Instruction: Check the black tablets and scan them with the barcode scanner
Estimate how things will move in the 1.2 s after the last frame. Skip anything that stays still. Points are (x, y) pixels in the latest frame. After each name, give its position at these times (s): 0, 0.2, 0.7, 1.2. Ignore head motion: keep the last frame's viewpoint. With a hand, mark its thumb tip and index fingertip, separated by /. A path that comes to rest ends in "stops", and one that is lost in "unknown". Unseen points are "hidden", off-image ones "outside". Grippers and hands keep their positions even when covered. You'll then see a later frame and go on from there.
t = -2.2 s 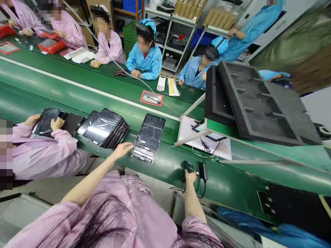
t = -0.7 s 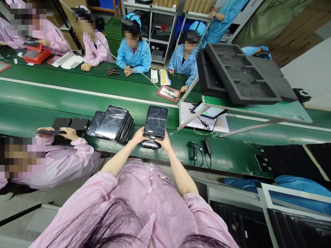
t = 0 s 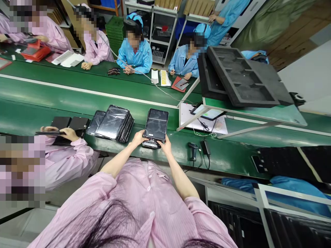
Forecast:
left hand: (147, 140)/(147, 132) (149, 141)/(147, 131) (148, 143)/(147, 136) (146, 147)/(146, 138)
right hand: (157, 141)/(162, 132) (155, 142)/(162, 132) (156, 144)/(161, 136) (153, 147)/(158, 139)

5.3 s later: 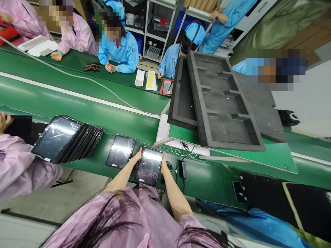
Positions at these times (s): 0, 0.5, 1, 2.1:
right hand: (162, 152)/(155, 156) (152, 180)/(149, 181) (124, 169)/(130, 160) (128, 162)/(132, 159)

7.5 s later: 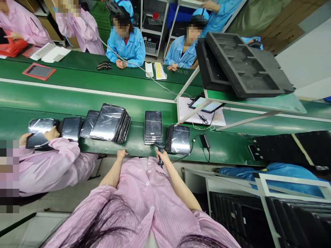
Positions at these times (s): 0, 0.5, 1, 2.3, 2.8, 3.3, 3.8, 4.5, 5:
black handheld barcode scanner: (160, 150) (161, 151) (161, 149) (179, 146) (217, 138) (193, 141) (192, 144) stops
right hand: (156, 151)/(158, 151) (156, 151)/(159, 152) (156, 150)/(159, 150) (175, 151)/(176, 150) (214, 144)/(215, 143) (191, 144)/(192, 142) (158, 138)/(160, 128) (159, 140)/(160, 133) (157, 143)/(160, 133)

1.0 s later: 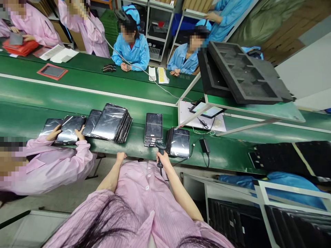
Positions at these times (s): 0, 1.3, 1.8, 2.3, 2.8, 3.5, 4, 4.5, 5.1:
black handheld barcode scanner: (161, 151) (178, 149) (217, 143) (193, 145) (192, 148) stops
left hand: (126, 154)/(126, 155) (132, 149)/(134, 153) (145, 136)/(143, 137) (147, 138)/(142, 135) (148, 142)/(144, 137) (148, 142)/(145, 137) unknown
right hand: (155, 152)/(158, 152) (174, 154)/(176, 152) (214, 148)/(215, 148) (191, 148)/(192, 146) (158, 140)/(160, 130) (159, 142)/(160, 136) (157, 145)/(160, 136) (157, 144)/(159, 139) (156, 146)/(159, 142)

